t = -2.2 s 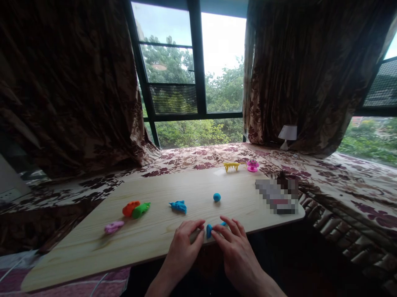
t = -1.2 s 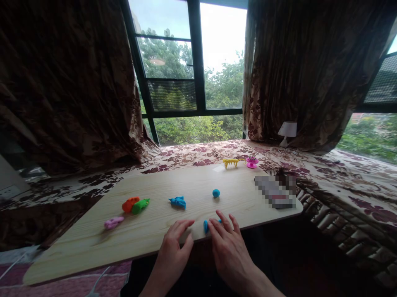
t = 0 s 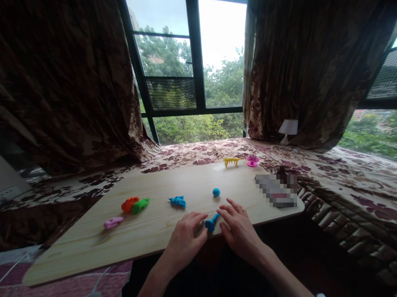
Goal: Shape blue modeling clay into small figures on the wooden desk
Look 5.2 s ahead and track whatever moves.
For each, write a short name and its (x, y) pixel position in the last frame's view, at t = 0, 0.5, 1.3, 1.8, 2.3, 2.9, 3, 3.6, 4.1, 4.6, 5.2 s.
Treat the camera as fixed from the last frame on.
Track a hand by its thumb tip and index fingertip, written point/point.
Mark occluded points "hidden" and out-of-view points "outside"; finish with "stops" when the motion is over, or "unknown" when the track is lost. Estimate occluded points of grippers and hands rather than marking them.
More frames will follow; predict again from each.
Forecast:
blue clay piece with long stem and round end: (212, 223) (210, 221) (208, 222) (208, 228) (208, 225) (218, 217) (212, 207) (212, 219) (222, 220) (218, 216) (218, 225)
left hand: (207, 228)/(213, 217) (208, 228)/(212, 214) (207, 229)/(209, 215) (184, 228)/(187, 213) (183, 229)/(187, 216) (182, 228)/(186, 217) (182, 228)/(185, 216) (204, 225)/(207, 211) (221, 227)/(222, 218) (214, 224)/(217, 212) (215, 226)/(219, 224)
right hand: (223, 223)/(215, 213) (220, 217)/(217, 217) (221, 233)/(207, 219) (206, 241)/(203, 228) (211, 235)/(202, 224) (202, 235)/(198, 219) (197, 222)/(195, 211) (214, 217)/(206, 201) (234, 218)/(224, 210) (226, 215)/(222, 213) (224, 231)/(217, 218)

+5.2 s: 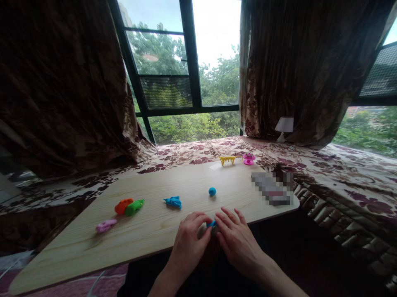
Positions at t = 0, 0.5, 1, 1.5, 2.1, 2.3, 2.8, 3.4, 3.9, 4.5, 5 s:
blue clay piece with long stem and round end: (212, 224) (209, 220) (212, 217) (200, 222) (199, 223) (198, 224) (196, 221) (202, 212) (200, 218) (199, 216) (203, 215)
left hand: (209, 225)/(213, 222) (208, 223)/(211, 217) (207, 221)/(208, 215) (195, 227)/(199, 217) (193, 228)/(200, 216) (192, 230)/(200, 218) (192, 225)/(201, 223) (199, 219)/(200, 207) (183, 221)/(186, 208) (177, 224)/(182, 215) (178, 225)/(184, 218)
right hand: (218, 229)/(211, 217) (213, 244)/(212, 216) (226, 226)/(221, 206) (204, 217)/(201, 218) (202, 218)/(198, 220) (198, 223)/(197, 223) (197, 226)/(193, 219) (211, 211)/(206, 198) (204, 221)/(196, 216) (202, 221)/(196, 217) (209, 213)/(198, 212)

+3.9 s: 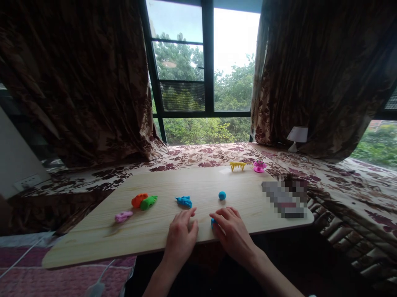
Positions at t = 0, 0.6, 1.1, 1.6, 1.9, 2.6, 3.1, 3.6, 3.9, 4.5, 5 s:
blue clay piece with long stem and round end: (213, 220) (212, 218) (215, 218) (216, 219) (217, 219) (220, 219) (222, 213) (213, 221) (209, 222) (209, 218) (210, 217)
left hand: (196, 221)/(199, 209) (190, 223)/(195, 215) (191, 224)/(196, 219) (191, 226)/(197, 221) (191, 225)/(196, 222) (192, 225)/(197, 222) (194, 223)/(198, 219) (210, 228)/(209, 215) (204, 226)/(204, 213) (203, 224)/(208, 222) (209, 221)/(209, 222)
right hand: (217, 224)/(209, 218) (215, 224)/(208, 219) (221, 217)/(211, 215) (220, 221)/(211, 218) (227, 230)/(214, 225) (223, 225)/(217, 212) (225, 220)/(218, 208) (216, 224)/(208, 219) (213, 225)/(206, 223) (210, 219)/(205, 216) (218, 218)/(213, 220)

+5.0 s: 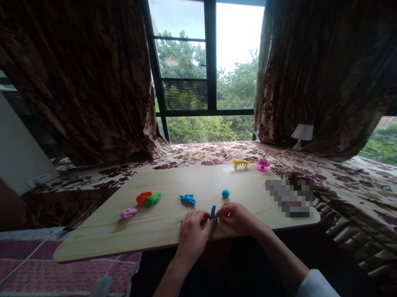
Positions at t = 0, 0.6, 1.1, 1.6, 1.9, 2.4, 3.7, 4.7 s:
blue clay piece with long stem and round end: (213, 214) (212, 216) (206, 211) (208, 226) (205, 219) (207, 222) (216, 249) (215, 250)
left hand: (213, 219)/(213, 219) (213, 217)/(214, 217) (208, 214)/(212, 211) (203, 223)/(212, 223) (201, 221)/(208, 219) (204, 224)/(207, 216) (214, 239)/(210, 228) (213, 239)/(209, 229)
right hand: (222, 216)/(216, 217) (224, 214)/(216, 214) (226, 215)/(218, 205) (216, 224)/(216, 230) (220, 225)/(212, 220) (216, 233)/(214, 221) (218, 255)/(211, 234) (223, 254)/(216, 225)

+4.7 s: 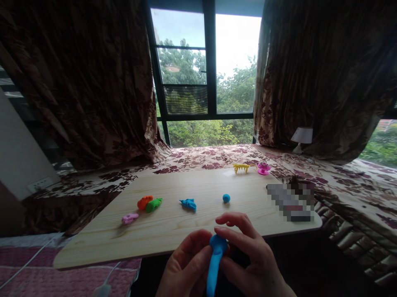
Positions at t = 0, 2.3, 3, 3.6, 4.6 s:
blue clay piece with long stem and round end: (216, 256) (219, 261) (221, 244) (222, 246) (219, 243)
left hand: (214, 244)/(210, 234) (214, 245)/(210, 240) (214, 240)/(222, 239) (217, 246)/(225, 242) (213, 242)/(227, 255)
right hand: (224, 260)/(216, 230) (222, 268)/(213, 238) (225, 249)/(215, 232) (225, 259)/(213, 235) (224, 243)/(212, 236)

